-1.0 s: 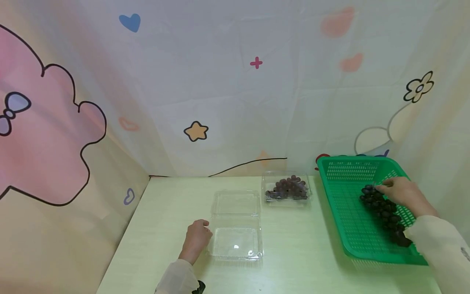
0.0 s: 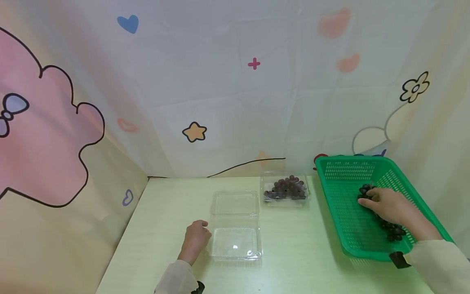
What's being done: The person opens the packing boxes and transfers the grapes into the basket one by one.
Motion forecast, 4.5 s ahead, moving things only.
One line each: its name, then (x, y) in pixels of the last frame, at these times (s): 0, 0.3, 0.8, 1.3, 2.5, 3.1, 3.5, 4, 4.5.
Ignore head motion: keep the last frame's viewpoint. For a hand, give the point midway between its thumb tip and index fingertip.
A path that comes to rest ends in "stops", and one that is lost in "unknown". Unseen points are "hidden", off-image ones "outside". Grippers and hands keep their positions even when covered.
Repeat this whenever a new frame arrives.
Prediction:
right hand: (357, 192) (356, 196) (352, 200) (346, 211) (337, 231) (335, 233) stops

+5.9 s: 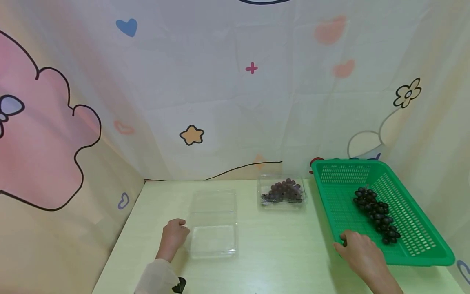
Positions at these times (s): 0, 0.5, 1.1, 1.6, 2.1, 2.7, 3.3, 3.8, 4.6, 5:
empty clear plastic clamshell box: (213, 225) (205, 224) (197, 222) (189, 219) (182, 216) stops
left hand: (192, 221) (184, 219) (176, 218) (169, 216) (164, 214) (161, 213) (160, 213) stops

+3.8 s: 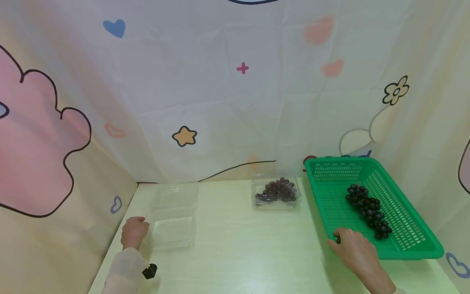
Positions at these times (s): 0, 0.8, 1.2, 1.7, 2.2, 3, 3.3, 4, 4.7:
left hand: (154, 216) (152, 216) (151, 214) (161, 206) (175, 200) (198, 199) (208, 198) (227, 198) (236, 197)

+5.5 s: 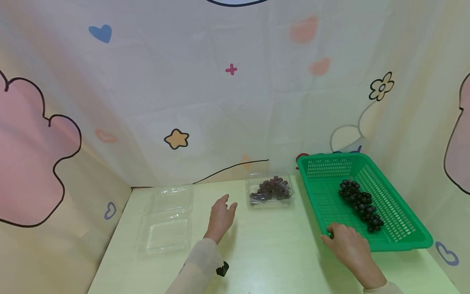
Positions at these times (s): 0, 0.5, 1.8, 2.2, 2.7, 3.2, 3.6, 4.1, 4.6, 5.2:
clear plastic box of red grapes: (269, 190) (269, 190) (269, 190) (270, 190) (270, 191) (267, 194) (264, 196) (261, 198) (257, 200) (254, 203)
left hand: (235, 195) (240, 192) (248, 192) (252, 194) (253, 198) (248, 199) (246, 202) (242, 204) (240, 206) (236, 208)

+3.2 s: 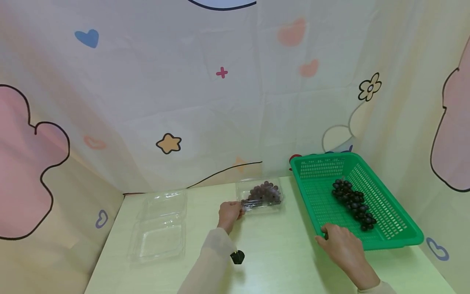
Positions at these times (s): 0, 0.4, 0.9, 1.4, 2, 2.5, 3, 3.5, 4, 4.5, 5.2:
clear plastic box of red grapes: (261, 196) (258, 198) (255, 201) (252, 203) (248, 206) (246, 208) (246, 209) (245, 211) stops
left hand: (243, 202) (241, 204) (237, 206) (234, 209) (231, 211) (230, 213) (228, 214) (228, 217) stops
right hand: (315, 233) (316, 233) (315, 233) (315, 233) (315, 232) (314, 229) (312, 221) (295, 218) (281, 215) (277, 212) (270, 213)

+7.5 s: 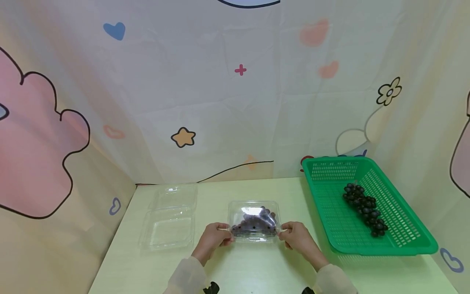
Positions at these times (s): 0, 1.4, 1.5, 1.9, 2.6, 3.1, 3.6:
clear plastic box of red grapes: (254, 221) (253, 232) (253, 233) (253, 236) (253, 242) (253, 246) (253, 247)
left hand: (234, 226) (233, 238) (233, 238) (233, 241) (233, 248) (232, 252) (232, 253)
right hand: (279, 226) (279, 238) (279, 239) (279, 242) (280, 249) (281, 254) (281, 255)

